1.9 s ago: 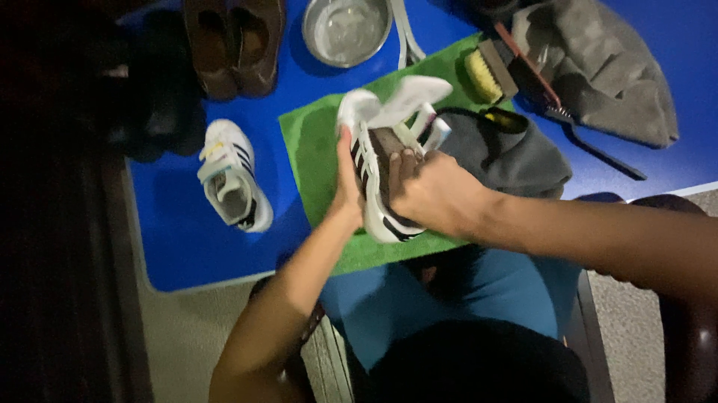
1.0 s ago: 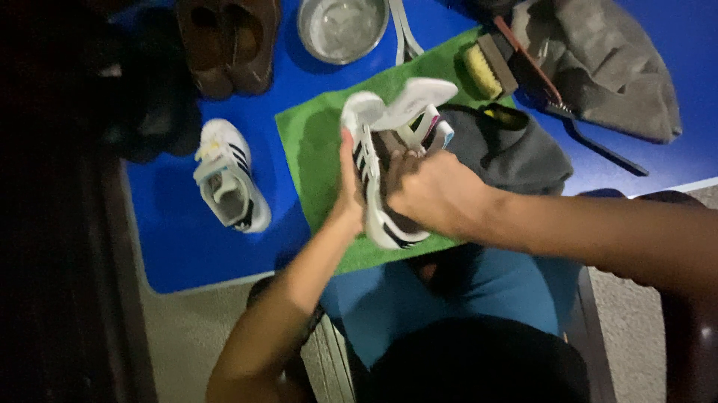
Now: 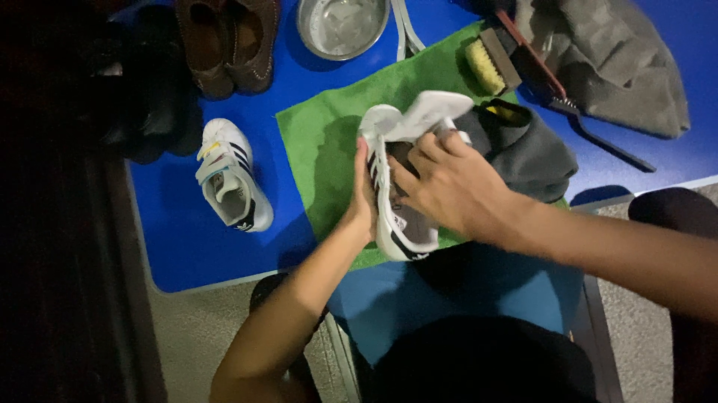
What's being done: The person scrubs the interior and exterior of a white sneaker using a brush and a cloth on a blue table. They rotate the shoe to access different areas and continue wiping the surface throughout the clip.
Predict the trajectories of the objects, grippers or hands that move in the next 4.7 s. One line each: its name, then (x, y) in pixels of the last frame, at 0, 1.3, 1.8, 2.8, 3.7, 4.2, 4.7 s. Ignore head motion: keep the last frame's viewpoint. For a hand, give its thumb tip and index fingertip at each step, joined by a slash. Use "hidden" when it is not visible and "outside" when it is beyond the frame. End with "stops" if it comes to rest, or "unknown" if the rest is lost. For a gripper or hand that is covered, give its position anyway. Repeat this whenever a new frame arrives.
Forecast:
white sneaker with black stripes: (401, 179) (391, 167) (397, 171) (405, 168) (409, 153) (411, 160) (421, 164)
wooden scrub brush: (402, 168) (400, 167) (397, 160) (429, 176) (413, 153) (416, 158) (430, 162)
left hand: (362, 142)/(408, 145) (349, 116)/(385, 126) (367, 120)/(410, 126) (420, 188)/(371, 132) (399, 173)/(379, 116) (401, 165)/(387, 119) (416, 175)/(403, 131)
right hand: (392, 196)/(394, 160) (396, 189)/(408, 202) (408, 209)/(423, 210) (427, 194)/(425, 191) (424, 181)/(413, 152) (432, 182)/(427, 181) (441, 186)/(433, 192)

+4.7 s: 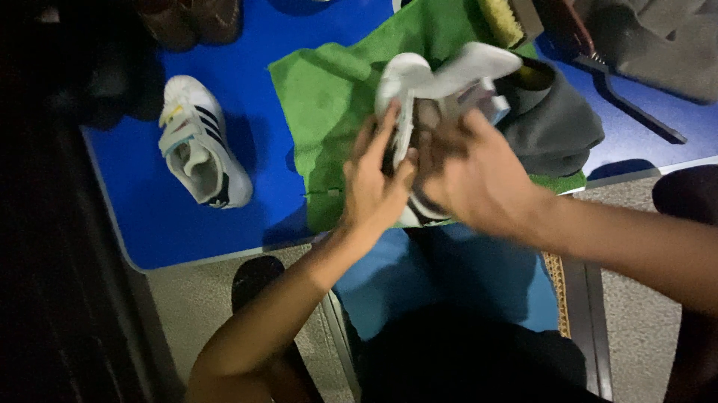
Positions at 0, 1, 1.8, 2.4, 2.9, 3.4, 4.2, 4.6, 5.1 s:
white sneaker with black stripes: (417, 137) (413, 142) (405, 140) (405, 144) (410, 139) stops
wooden scrub brush: (427, 132) (420, 127) (404, 135) (402, 141) (413, 154) (412, 144) (407, 137) (421, 152) (418, 137)
left hand: (411, 150)/(396, 95) (398, 159)/(389, 124) (383, 163)/(386, 175) (392, 160)/(392, 171) (390, 164)/(387, 154) (400, 168)/(378, 110) (389, 154)/(380, 118) (391, 149)/(376, 117) (390, 147)/(381, 116)
right hand: (441, 161)/(430, 169) (415, 147)/(437, 143) (414, 164)/(413, 141) (420, 172)/(411, 147) (419, 181)/(419, 181) (418, 179)/(421, 168) (415, 163)/(403, 130) (429, 177)/(406, 170) (414, 171)/(424, 176)

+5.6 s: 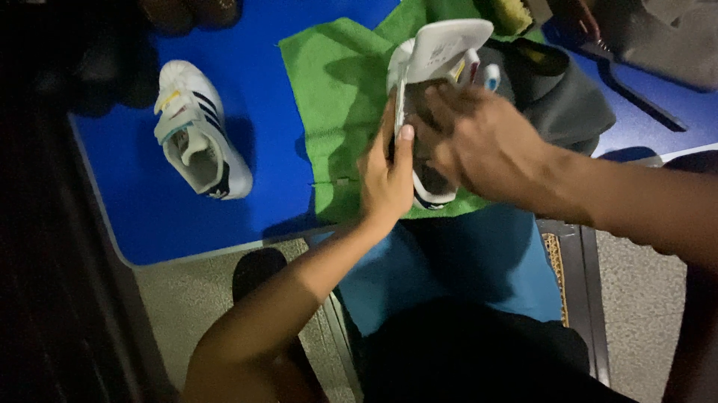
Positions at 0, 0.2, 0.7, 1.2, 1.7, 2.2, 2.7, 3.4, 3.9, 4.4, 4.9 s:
white sneaker with black stripes: (426, 118) (430, 122) (435, 123) (449, 133) (448, 127) (455, 128) (450, 119) (459, 128) (448, 129) (448, 126) (452, 122)
wooden scrub brush: (424, 114) (428, 120) (437, 147) (446, 109) (446, 115) (449, 120) (452, 114) (471, 114) (458, 116) (445, 130) (445, 121)
left hand: (409, 124)/(395, 90) (411, 129)/(399, 91) (420, 124)/(407, 87) (428, 133)/(415, 100) (418, 126)/(414, 96) (424, 123)/(421, 95) (411, 118)/(420, 135) (441, 151)/(422, 102) (463, 208)/(416, 170) (464, 215)/(423, 165) (468, 204)/(431, 171)
right hand: (412, 147)/(433, 144) (410, 169)/(428, 162) (430, 172)/(439, 170) (431, 141)/(444, 131) (422, 139)/(431, 132) (428, 143)/(439, 138) (435, 165)/(448, 163) (480, 135)/(474, 128) (467, 139)/(465, 114) (463, 160)/(465, 156) (446, 157)/(462, 147)

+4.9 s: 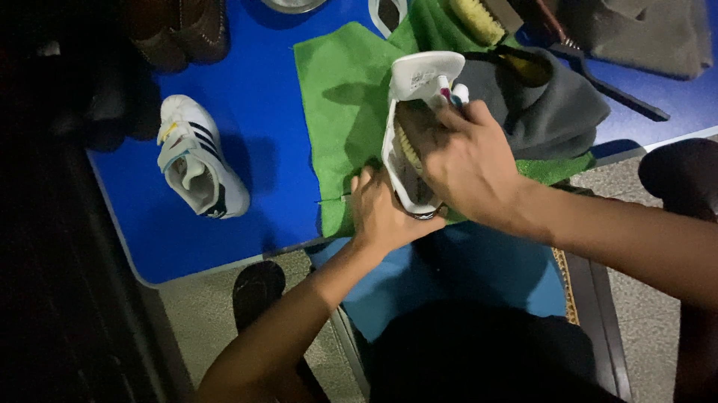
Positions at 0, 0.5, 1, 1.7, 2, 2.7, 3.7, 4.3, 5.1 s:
white sneaker with black stripes: (421, 134) (423, 135) (424, 133) (422, 130) (425, 133) (426, 131) (420, 127) (417, 122) (420, 107)
wooden scrub brush: (414, 134) (414, 153) (416, 133) (415, 128) (418, 130) (416, 135) (409, 136) (395, 127) (390, 97)
left hand: (443, 211)/(406, 182) (434, 204)/(410, 184) (458, 212)/(413, 182) (454, 206)/(415, 180) (449, 209)/(415, 183) (457, 205)/(417, 179) (454, 199)/(379, 126) (451, 201)/(411, 167) (431, 195)/(380, 129)
right hand: (419, 168)/(432, 157) (432, 200)/(440, 187) (426, 161)/(429, 158) (425, 152)/(430, 146) (428, 151)/(439, 146) (409, 155)/(432, 141) (411, 170)/(413, 125) (398, 182)/(377, 138) (408, 150)/(388, 92)

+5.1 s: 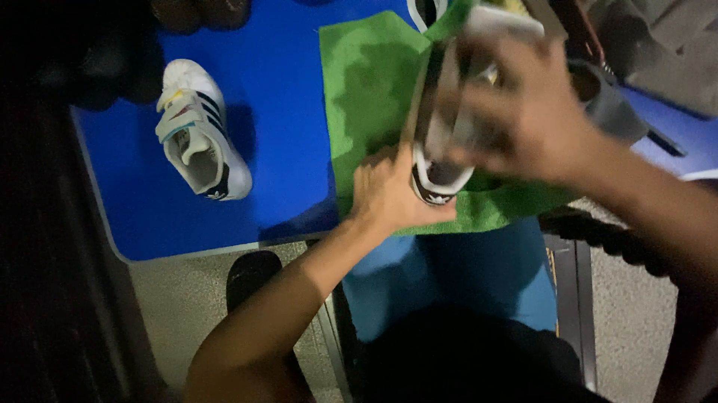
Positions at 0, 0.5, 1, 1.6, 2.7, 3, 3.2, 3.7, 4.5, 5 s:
wooden scrub brush: (436, 98) (432, 132) (423, 143) (438, 127) (431, 140) (431, 142) (447, 117) (454, 93) (453, 104) (426, 160)
left hand: (452, 204)/(408, 129) (437, 195)/(414, 118) (442, 179)/(423, 107) (448, 165)/(426, 104) (441, 162)/(424, 109) (445, 182)/(423, 121) (437, 185)/(416, 116) (434, 187)/(412, 118) (439, 182)/(413, 113) (440, 180)/(415, 112)
right hand: (445, 157)/(435, 94) (446, 187)/(435, 126) (433, 201)/(422, 137) (446, 186)/(445, 126) (443, 194)/(441, 135) (438, 195)/(440, 136) (440, 172)/(460, 104) (439, 149)/(469, 80) (445, 157)/(463, 88) (432, 220)/(430, 151)

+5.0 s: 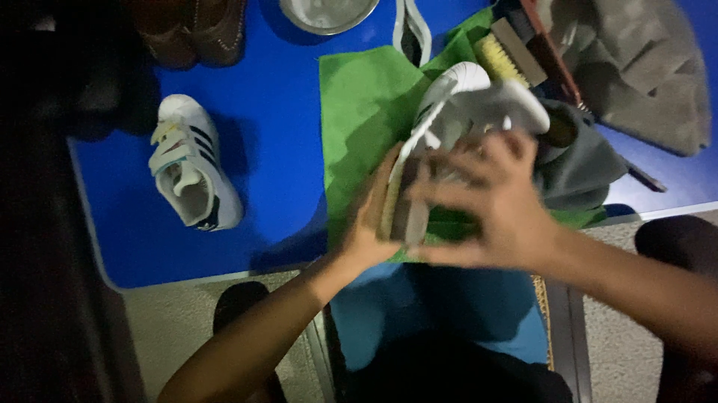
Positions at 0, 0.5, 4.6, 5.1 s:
white sneaker with black stripes: (440, 143) (443, 145) (372, 114) (410, 140)
wooden scrub brush: (405, 201) (411, 212) (343, 98) (375, 191)
left hand: (422, 217)/(396, 152) (420, 202)/(402, 149) (369, 182)/(330, 133) (384, 199)/(370, 144)
right hand: (412, 260)/(409, 193) (416, 274)/(406, 206) (376, 189)/(341, 110) (387, 233)/(376, 163)

